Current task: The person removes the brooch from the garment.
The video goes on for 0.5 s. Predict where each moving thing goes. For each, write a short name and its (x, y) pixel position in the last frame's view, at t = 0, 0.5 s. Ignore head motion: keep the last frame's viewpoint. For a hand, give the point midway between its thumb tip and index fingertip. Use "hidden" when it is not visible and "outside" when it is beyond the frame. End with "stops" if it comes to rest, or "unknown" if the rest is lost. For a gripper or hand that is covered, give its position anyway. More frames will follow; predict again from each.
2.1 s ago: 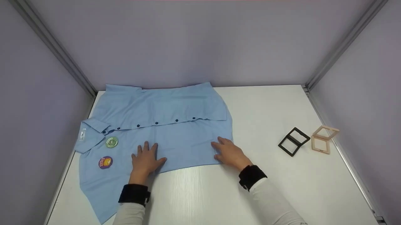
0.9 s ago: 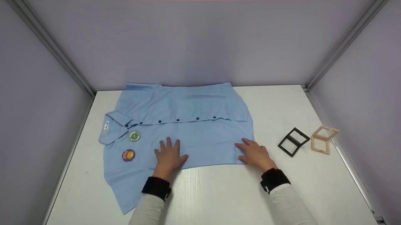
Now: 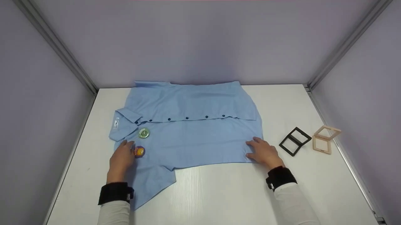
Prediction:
light blue button-up shirt: (187, 127) (198, 126)
round purple and yellow brooch: (138, 152) (150, 150)
round green brooch: (144, 133) (155, 131)
right hand: (247, 149) (257, 148)

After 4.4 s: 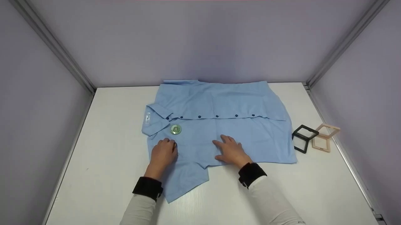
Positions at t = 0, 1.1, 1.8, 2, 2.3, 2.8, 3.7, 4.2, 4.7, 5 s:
round purple and yellow brooch: (174, 146) (170, 142) (167, 143) stops
left hand: (174, 146) (169, 143) (163, 142) (163, 143) (166, 142) (165, 143) (162, 145) stops

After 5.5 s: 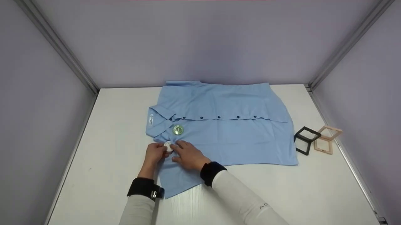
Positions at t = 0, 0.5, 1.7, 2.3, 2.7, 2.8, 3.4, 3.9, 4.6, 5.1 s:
round purple and yellow brooch: (168, 147) (168, 147) (168, 153) (163, 157) (164, 157) (164, 156) (166, 153) (180, 148) (191, 146) (192, 146)
left hand: (165, 148) (166, 148) (165, 152) (159, 159) (160, 159) (160, 158) (162, 153) (176, 147) (186, 144) (188, 144)
right hand: (171, 152) (170, 153) (177, 152) (178, 152) (178, 152) (179, 152) (188, 151) (188, 148) (191, 145) (192, 145)

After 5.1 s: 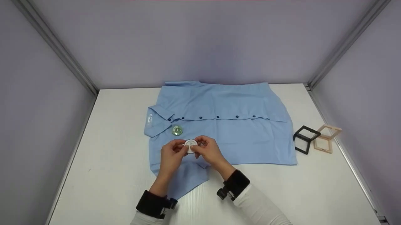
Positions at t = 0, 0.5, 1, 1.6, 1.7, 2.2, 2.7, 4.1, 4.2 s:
round purple and yellow brooch: (190, 146) (191, 147) (191, 148) (191, 148) (191, 148) (189, 148) (190, 149) (242, 138) (248, 137)
left hand: (187, 144) (187, 145) (187, 145) (187, 146) (187, 146) (185, 145) (186, 145) (176, 155) (176, 155)
right hand: (191, 145) (191, 146) (191, 146) (191, 147) (192, 147) (192, 144) (192, 148) (244, 137) (249, 137)

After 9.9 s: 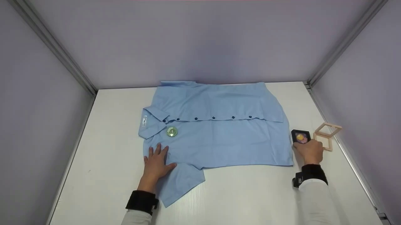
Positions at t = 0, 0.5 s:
right hand: (301, 145) (302, 137)

